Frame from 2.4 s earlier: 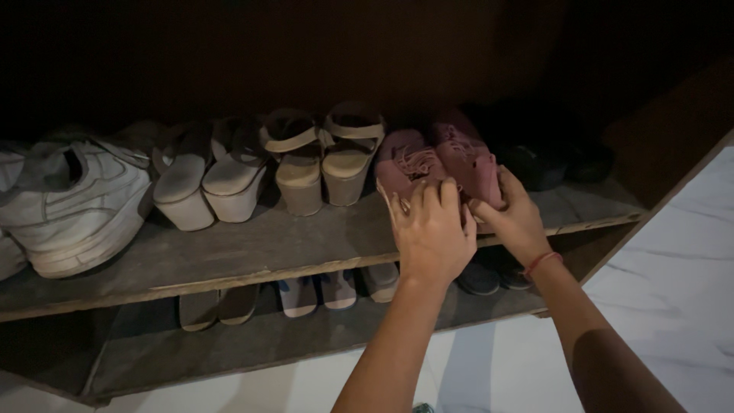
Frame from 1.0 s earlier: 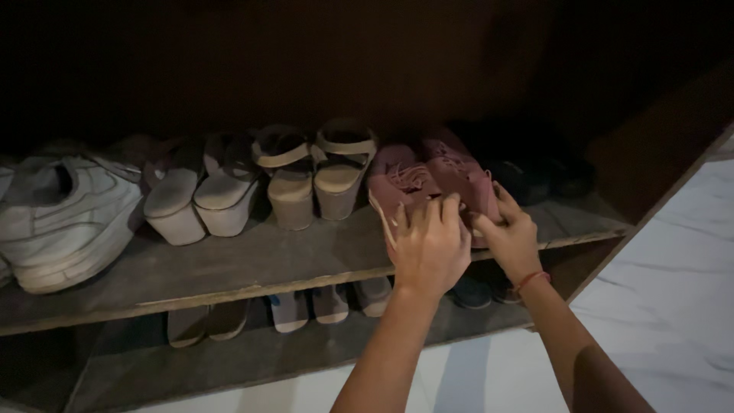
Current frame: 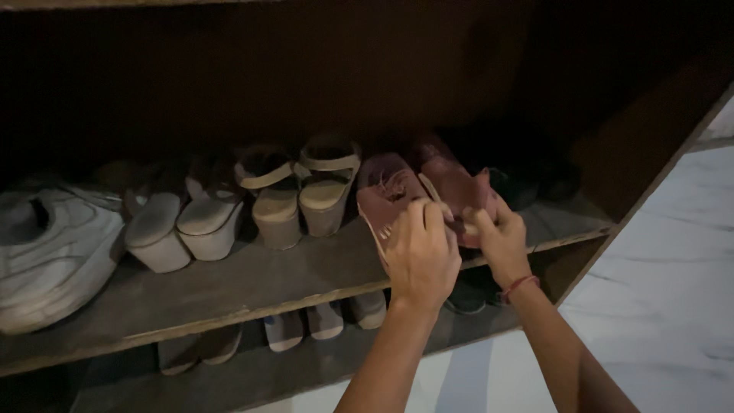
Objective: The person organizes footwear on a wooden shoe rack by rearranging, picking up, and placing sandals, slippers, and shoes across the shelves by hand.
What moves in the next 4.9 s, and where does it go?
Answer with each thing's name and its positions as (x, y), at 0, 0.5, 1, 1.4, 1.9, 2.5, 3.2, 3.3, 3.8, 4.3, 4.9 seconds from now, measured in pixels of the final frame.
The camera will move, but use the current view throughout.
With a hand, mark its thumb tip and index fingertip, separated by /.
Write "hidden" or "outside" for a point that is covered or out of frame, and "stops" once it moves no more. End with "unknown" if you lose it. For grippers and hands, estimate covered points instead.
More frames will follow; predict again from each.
pink sneaker: (392, 206) (396, 189) (404, 179) (400, 177) (396, 170) (393, 163) (390, 161) (389, 161) (391, 160) (394, 166) (391, 183)
pink sneaker: (453, 189) (455, 171) (458, 159) (464, 168) (454, 171) (453, 168) (448, 165) (447, 164) (446, 165) (446, 167) (441, 181)
left hand: (448, 223)/(447, 212) (442, 216)/(451, 198) (449, 212)/(420, 177) (435, 221)/(428, 186) (431, 225)/(426, 182) (432, 229)/(414, 169) (427, 229)/(411, 169) (424, 225)/(409, 169) (421, 225)/(408, 169) (414, 203)/(377, 176) (341, 208)/(262, 200)
right hand: (474, 210)/(473, 191) (470, 194)/(477, 168) (455, 205)/(461, 175) (454, 202)/(494, 167) (450, 206)/(476, 163) (456, 208)/(478, 163) (447, 206)/(475, 160) (447, 204)/(477, 160) (447, 206)/(470, 164) (448, 207)/(471, 163) (454, 198)/(481, 164)

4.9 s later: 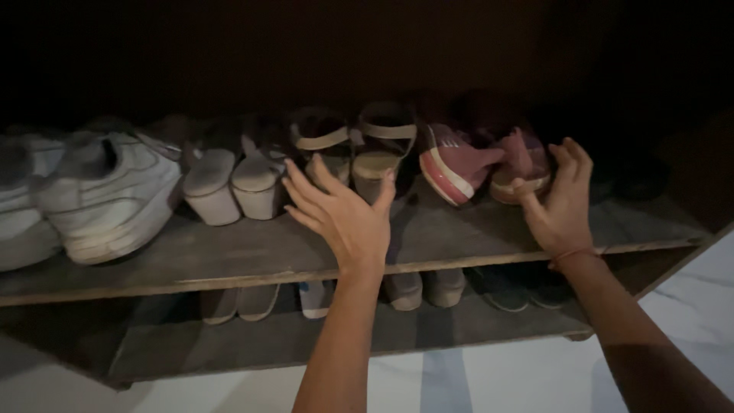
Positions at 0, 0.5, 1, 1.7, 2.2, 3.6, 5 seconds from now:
left hand: (392, 177)/(312, 160) (294, 187)/(258, 167) (91, 229)/outside (128, 193)/(23, 185) (124, 198)/(19, 185) (131, 218)/(36, 201) (106, 201)/outside
right hand: (519, 181)/(557, 145) (350, 211)/(354, 186) (202, 250)/(193, 197) (206, 257)/(194, 195) (204, 259)/(190, 199) (217, 249)/(217, 195) (209, 252)/(202, 192)

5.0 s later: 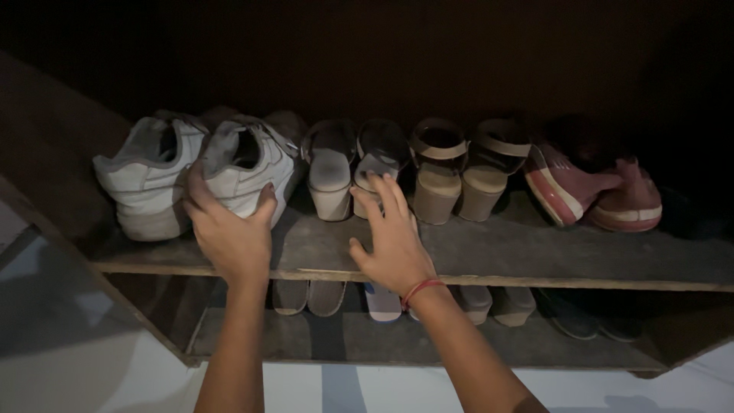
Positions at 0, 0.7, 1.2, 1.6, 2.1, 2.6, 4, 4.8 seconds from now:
left hand: (270, 188)/(192, 163) (276, 191)/(189, 164) (278, 201)/(186, 172) (279, 202)/(189, 171) (279, 201)/(189, 170) (281, 208)/(186, 170) stops

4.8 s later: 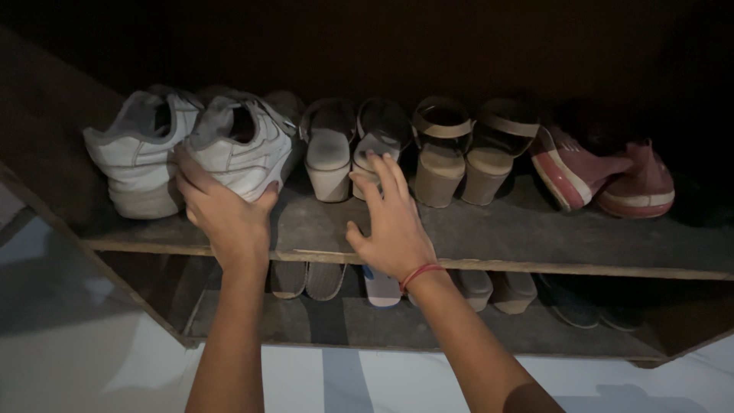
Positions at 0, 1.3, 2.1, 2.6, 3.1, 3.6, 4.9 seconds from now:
left hand: (277, 187)/(174, 145) (278, 187)/(175, 147) (263, 182)/(155, 141) (244, 170)/(136, 108) (248, 178)/(170, 143) (356, 179)/(339, 133) (342, 186)/(295, 164)
right hand: (351, 227)/(354, 176) (350, 229)/(350, 179) (343, 219)/(353, 165) (342, 218)/(354, 165) (342, 218)/(353, 166) (349, 212)/(356, 160) (357, 185)/(376, 158)

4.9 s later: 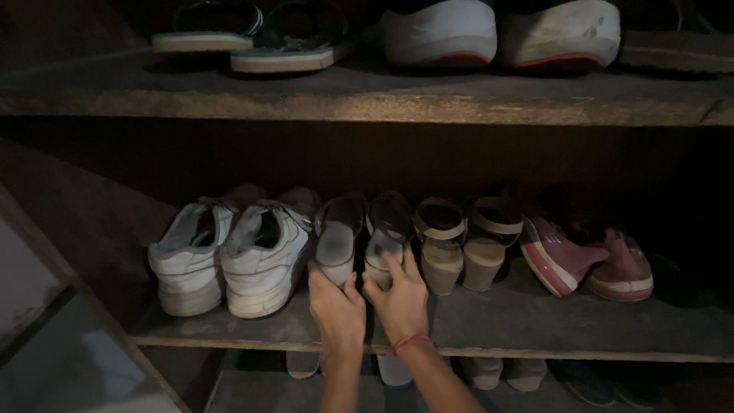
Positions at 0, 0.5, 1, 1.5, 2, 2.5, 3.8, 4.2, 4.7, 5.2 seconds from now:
left hand: (353, 274)/(312, 256) (352, 275)/(328, 250) (349, 278)/(330, 246) (346, 280)/(327, 249) (350, 302)/(326, 257) (454, 301)/(467, 255) (532, 323)/(544, 276) (570, 317)/(575, 272) (571, 321)/(555, 275) (711, 172)/outside
right hand: (366, 273)/(382, 248) (366, 281)/(384, 248) (356, 277)/(375, 250) (365, 278)/(378, 249) (390, 293)/(402, 244) (480, 276)/(493, 244) (557, 286)/(575, 245) (567, 278)/(573, 256) (623, 281)/(629, 249) outside

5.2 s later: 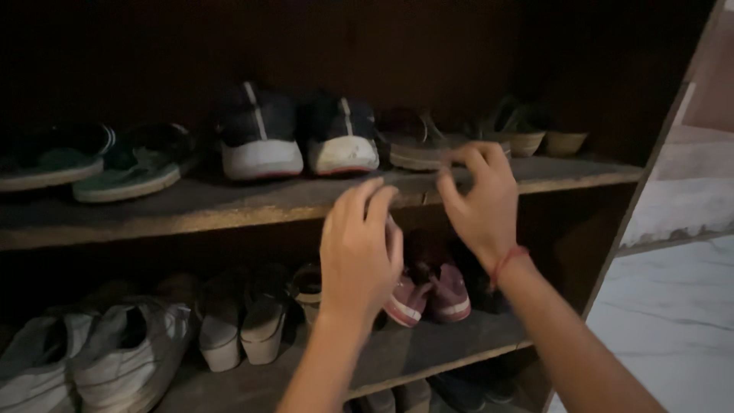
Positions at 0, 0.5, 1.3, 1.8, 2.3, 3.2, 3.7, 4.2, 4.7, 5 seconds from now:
pair of brown flip-flops: (434, 143) (434, 143) (432, 153) (447, 151) (481, 157) (557, 192) outside outside outside outside
left hand: (392, 224)/(393, 192) (446, 182)/(428, 145) (449, 170)/(405, 141) (472, 180)/(427, 137) (521, 208)/(471, 166) (649, 316)/(605, 210) outside outside outside outside
right hand: (449, 173)/(452, 157) (444, 155)/(461, 143) (410, 147)/(412, 138) (429, 130)/(430, 127) (476, 128)/(466, 124) (579, 153)/(576, 147) outside outside outside/(723, 410) outside

